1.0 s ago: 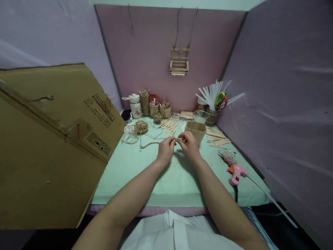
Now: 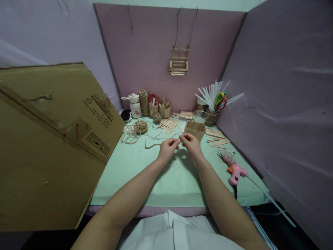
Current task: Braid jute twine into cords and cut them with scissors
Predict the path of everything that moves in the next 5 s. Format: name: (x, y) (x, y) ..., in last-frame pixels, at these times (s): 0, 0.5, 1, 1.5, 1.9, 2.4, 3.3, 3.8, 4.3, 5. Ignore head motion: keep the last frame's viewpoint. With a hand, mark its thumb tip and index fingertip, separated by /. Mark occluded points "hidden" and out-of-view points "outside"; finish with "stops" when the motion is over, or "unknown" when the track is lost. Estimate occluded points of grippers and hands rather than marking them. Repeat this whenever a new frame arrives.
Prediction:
braided jute twine cord: (179, 140) (176, 138) (176, 138) (177, 138) (174, 139) (177, 138) (188, 144) (181, 141) (179, 139) (168, 140)
left hand: (180, 140)/(181, 143) (175, 138)/(176, 141) (175, 139)/(177, 140) (176, 139)/(177, 139) (174, 138)/(173, 141) (178, 140)/(176, 139) (186, 147)/(187, 153) (183, 142)/(182, 149) (180, 138)/(182, 141) (152, 129)/(154, 128)
right hand: (180, 135)/(181, 139) (179, 135)/(180, 137) (178, 137)/(176, 138) (178, 136)/(178, 138) (175, 139)/(176, 140) (177, 137)/(178, 139) (190, 131)/(191, 136) (184, 131)/(182, 136) (182, 133)/(179, 145) (173, 143)/(174, 145)

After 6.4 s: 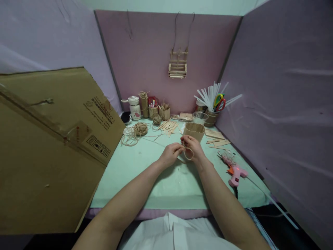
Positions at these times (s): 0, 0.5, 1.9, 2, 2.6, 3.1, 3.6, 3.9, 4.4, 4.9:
braided jute twine cord: (184, 147) (192, 153) (176, 140) stops
left hand: (183, 149)/(185, 153) (194, 160)/(196, 164) (174, 141)/(175, 141) (174, 141)/(175, 141) (176, 142)/(178, 143) (175, 141)/(175, 142) stops
right hand: (183, 135)/(183, 138) (184, 136)/(185, 140) (177, 138)/(177, 140) (177, 138)/(177, 140) (177, 139)/(179, 139) (177, 139)/(180, 136) (177, 139)/(179, 136) (178, 139)/(177, 140) stops

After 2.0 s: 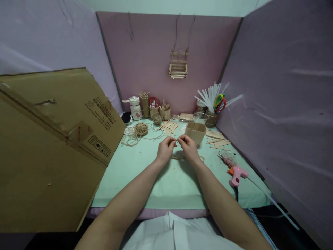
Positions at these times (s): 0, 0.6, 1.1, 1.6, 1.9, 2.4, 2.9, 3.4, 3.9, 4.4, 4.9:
braided jute twine cord: (176, 140) (178, 141) (177, 141) (178, 141) (177, 140) (177, 140) (176, 141) (178, 142) (185, 145) (181, 141) (183, 145)
left hand: (175, 141)/(176, 141) (177, 143)/(179, 144) (176, 141)/(176, 142) (178, 141)/(177, 142) (177, 140)/(177, 140) (176, 141)/(176, 141) (177, 140)/(176, 142) (179, 142)/(179, 147) (184, 146)/(185, 149) (180, 143)/(182, 141) (184, 146)/(185, 146)
right hand: (178, 138)/(178, 140) (178, 139)/(180, 139) (178, 139)/(181, 136) (178, 139)/(180, 136) (179, 139)/(178, 140) (178, 140)/(178, 141) (177, 141)/(177, 142) (180, 138)/(180, 140) (185, 136)/(187, 139) (187, 135)/(186, 137) (180, 138)/(181, 142)

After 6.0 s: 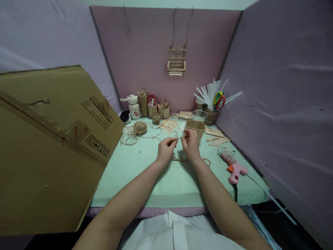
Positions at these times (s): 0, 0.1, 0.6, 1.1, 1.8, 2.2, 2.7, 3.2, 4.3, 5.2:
left hand: (177, 141)/(178, 140) (175, 140)/(176, 140) (175, 142)/(178, 140) (182, 147)/(182, 141) (177, 139)/(177, 141) stops
right hand: (183, 137)/(183, 133) (180, 139)/(177, 135) (178, 137)/(180, 139) (181, 135)/(182, 137) (179, 136)/(180, 138) (177, 137)/(178, 140) (178, 136)/(179, 139) (176, 137)/(177, 139) (177, 138)/(178, 139) (175, 139)/(174, 141)

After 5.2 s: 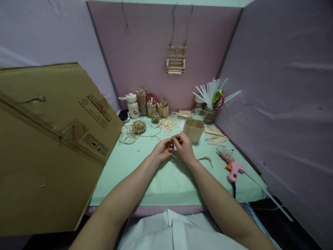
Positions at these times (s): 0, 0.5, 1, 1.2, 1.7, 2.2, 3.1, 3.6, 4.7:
braided jute twine cord: (172, 141) (175, 139) (183, 144) (181, 141) (177, 138) (179, 142) (180, 142) (173, 139) (176, 140)
left hand: (175, 139)/(174, 141) (176, 139)/(176, 141) (184, 146)/(183, 150) (181, 143)/(182, 145) (178, 139)/(180, 142) (179, 142)/(181, 142) (180, 142)/(183, 143) (173, 139)/(176, 140) (175, 138)/(178, 145)
right hand: (174, 138)/(173, 140) (175, 137)/(176, 139) (183, 133)/(184, 137) (184, 131)/(184, 134) (183, 133)/(180, 135) (178, 136)/(179, 137) (180, 134)/(182, 138) (176, 138)/(173, 138) (177, 135)/(179, 137)

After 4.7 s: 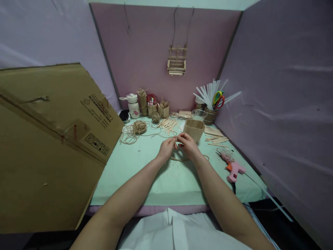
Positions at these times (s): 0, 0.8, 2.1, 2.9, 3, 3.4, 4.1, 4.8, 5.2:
left hand: (176, 138)/(178, 145) (176, 140)/(176, 141) (175, 138)/(175, 139) (176, 138)/(175, 138) (176, 139)/(175, 138) (175, 138)/(174, 139) (177, 140)/(176, 141) (180, 141)/(182, 141) (179, 139)/(179, 141)
right hand: (178, 135)/(179, 137) (176, 137)/(176, 138) (177, 136)/(179, 134) (177, 137)/(176, 138) (177, 137)/(176, 138) (176, 138)/(176, 140) (177, 136)/(177, 138) (185, 132)/(186, 135) (187, 129)/(185, 135)

